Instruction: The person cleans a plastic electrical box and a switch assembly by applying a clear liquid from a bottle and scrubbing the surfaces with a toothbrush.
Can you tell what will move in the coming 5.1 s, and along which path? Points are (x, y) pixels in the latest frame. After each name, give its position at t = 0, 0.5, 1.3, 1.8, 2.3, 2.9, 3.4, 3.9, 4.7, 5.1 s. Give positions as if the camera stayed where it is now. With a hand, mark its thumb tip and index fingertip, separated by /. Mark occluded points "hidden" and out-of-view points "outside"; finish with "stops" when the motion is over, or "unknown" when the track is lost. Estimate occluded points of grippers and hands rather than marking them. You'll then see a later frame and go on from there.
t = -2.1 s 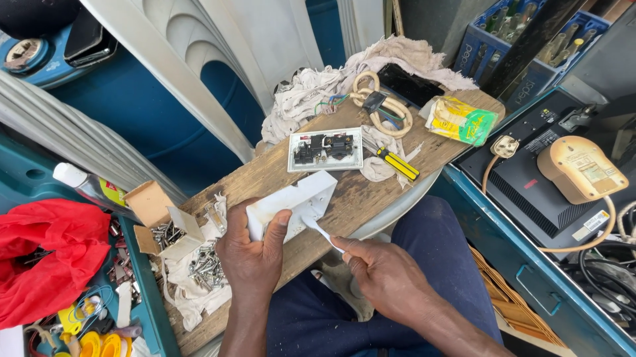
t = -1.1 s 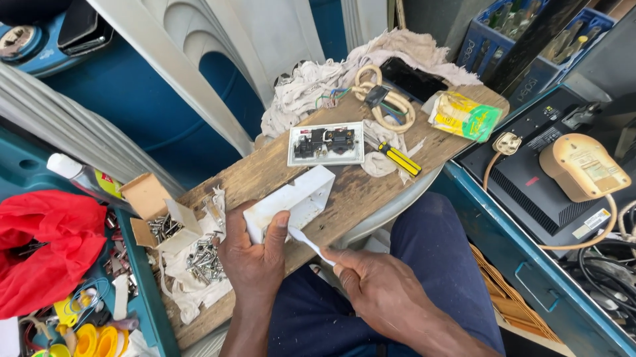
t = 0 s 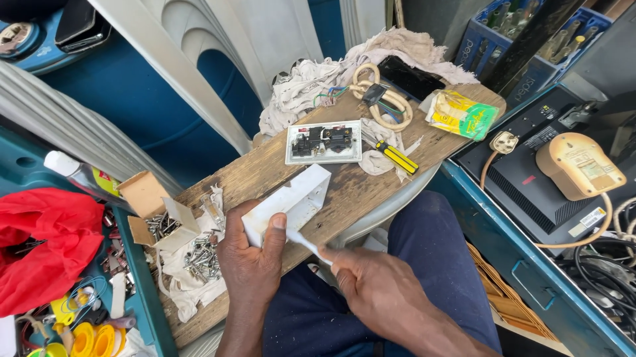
white plastic electrical box: (289, 202) (294, 202) (303, 201) stops
white and purple toothbrush: (322, 256) (315, 259) (332, 249) (324, 265) (329, 246) (326, 253) (333, 249) (323, 263) (356, 220) (356, 219)
left hand: (279, 217)/(264, 208) (277, 220)/(268, 203) (287, 226)/(280, 206) (286, 224)/(280, 204) (283, 224)/(276, 204) (282, 224)/(276, 204) (288, 226)/(280, 206) (285, 226)/(278, 206) (292, 229)/(284, 210) (292, 228)/(284, 210)
right hand: (340, 268)/(318, 247) (336, 278)/(317, 250) (349, 266)/(333, 243) (337, 277)/(320, 255) (341, 257)/(329, 237) (338, 264)/(325, 244) (345, 264)/(333, 237) (337, 276)/(320, 255) (368, 234)/(360, 226) (369, 232)/(362, 223)

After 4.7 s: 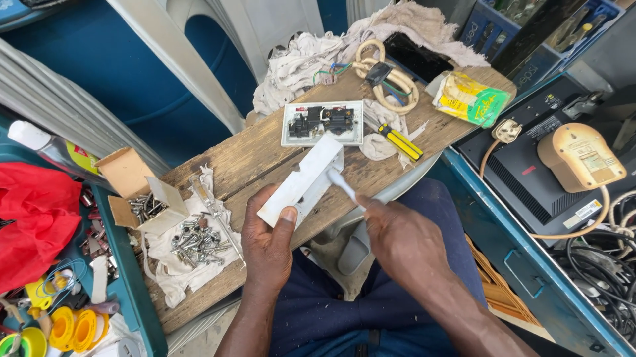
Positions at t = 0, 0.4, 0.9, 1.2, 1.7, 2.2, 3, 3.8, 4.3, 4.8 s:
white and purple toothbrush: (358, 203) (358, 203) (348, 217) (356, 198) (347, 215) (321, 254) (317, 251) (316, 251) (336, 240) (346, 218)
left hand: (291, 211)/(282, 191) (290, 210)/(282, 190) (291, 209)/(282, 189) (285, 208)/(276, 187) (286, 208)/(277, 187) (279, 204)/(273, 184) (279, 209)/(271, 188) (277, 207)/(269, 187) (281, 208)/(274, 187) (282, 209)/(275, 189)
right hand: (371, 218)/(362, 209) (371, 216)/(364, 206) (363, 228)/(348, 218) (369, 212)/(358, 187) (358, 228)/(348, 206) (329, 263)/(313, 242) (329, 258)/(311, 238) (329, 255)/(306, 244) (353, 251)/(333, 229) (364, 235)/(348, 213)

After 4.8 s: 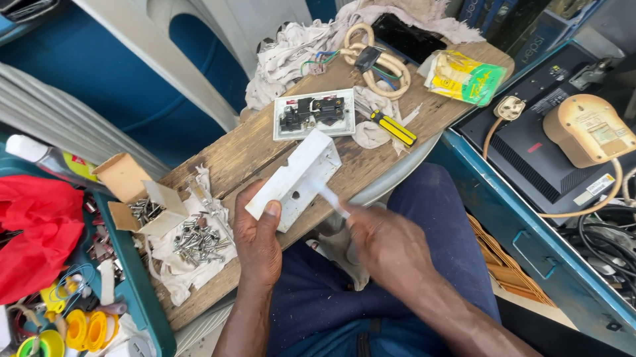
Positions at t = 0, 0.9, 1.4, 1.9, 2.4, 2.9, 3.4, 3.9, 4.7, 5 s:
white and purple toothbrush: (340, 208) (354, 194) (336, 222) (345, 210) (348, 201) (328, 228) (312, 237) (319, 215) (315, 186) (302, 207)
left hand: (273, 204)/(266, 185) (275, 204)/(268, 183) (276, 206)/(269, 183) (277, 211)/(268, 188) (277, 206)/(269, 184) (281, 203)/(273, 181) (265, 198)/(262, 181) (245, 189)/(255, 186) stops
right hand: (358, 224)/(341, 204) (358, 219)/(348, 201) (351, 233)/(334, 214) (360, 222)/(345, 216) (362, 218)/(350, 195) (343, 245)/(328, 221) (330, 250)/(311, 227) (335, 223)/(318, 217) (329, 202)/(313, 183) (316, 219)/(292, 200)

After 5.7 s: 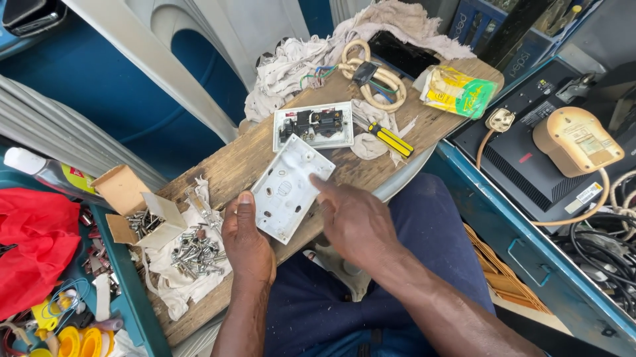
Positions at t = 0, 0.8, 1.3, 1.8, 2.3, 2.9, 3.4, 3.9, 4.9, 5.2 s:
white plastic electrical box: (289, 188) (302, 192) (295, 170) (286, 173) (282, 188) (273, 195) (272, 203) (269, 203) (264, 194) (271, 183)
white and purple toothbrush: (318, 184) (339, 195) (349, 187) (339, 211) (310, 241) (321, 226) (294, 263) (305, 245) (326, 217) (335, 192)
left hand: (244, 194)/(256, 197) (296, 146)/(297, 183) (279, 170)/(265, 145) (258, 181)/(245, 149) (247, 200)/(251, 182) (232, 217)/(238, 189) (233, 235)/(210, 215) (233, 235)/(213, 207) (206, 198)/(237, 192) (216, 200)/(231, 183)
right hand: (327, 201)/(315, 187) (351, 207)/(335, 183) (354, 201)/(348, 176) (349, 224)/(338, 203) (323, 255)/(311, 233) (337, 234)/(323, 219) (312, 278)/(294, 255) (322, 254)/(305, 237) (337, 231)/(327, 209) (333, 219)/(324, 217)

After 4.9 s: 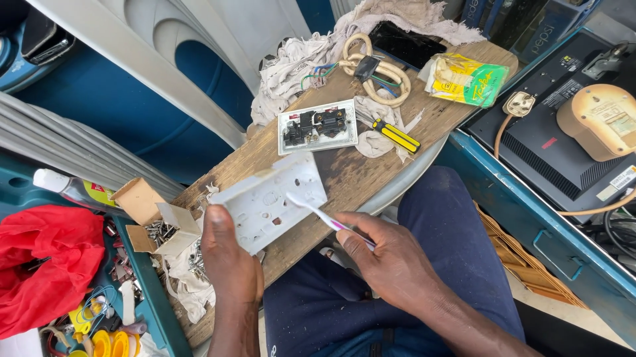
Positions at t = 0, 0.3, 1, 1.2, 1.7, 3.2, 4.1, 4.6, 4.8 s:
white plastic electrical box: (268, 202) (276, 190) (289, 186) (299, 195) (306, 197) (296, 191) (303, 190) (310, 187) (310, 187)
white and purple toothbrush: (331, 222) (339, 196) (326, 208) (342, 209) (348, 210) (406, 210) (352, 218) (363, 220) (358, 221)
left hand: (211, 209)/(242, 201) (222, 210)/(238, 192) (236, 219)/(231, 189) (254, 240)/(227, 195) (274, 253)/(241, 203) (264, 222)/(240, 184) (273, 228)/(263, 192) (288, 227)/(276, 196) (287, 227)/(276, 195)
right hand: (342, 237)/(332, 214) (337, 224)/(330, 222) (311, 248)/(309, 240) (310, 256)/(305, 243) (313, 258)/(312, 250) (366, 213)/(354, 217) (314, 224)/(311, 218) (324, 226)/(324, 214) (321, 228)/(321, 215)

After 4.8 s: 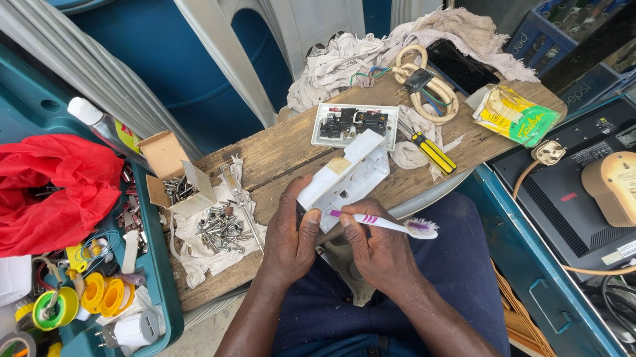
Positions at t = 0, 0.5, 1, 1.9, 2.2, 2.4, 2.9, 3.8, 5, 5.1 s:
white and purple toothbrush: (384, 223) (384, 222) (392, 220) (382, 216) (391, 215) (395, 212) (399, 212) (403, 208) (377, 207) (386, 206)
right hand: (345, 222)/(347, 209) (346, 211)/(342, 206) (350, 209)/(348, 205) (346, 211)/(346, 208) (351, 207)/(350, 205) (354, 205)/(350, 206) (359, 203)/(355, 205) (358, 198)/(355, 207) (346, 201)/(341, 205) (350, 200)/(345, 202)

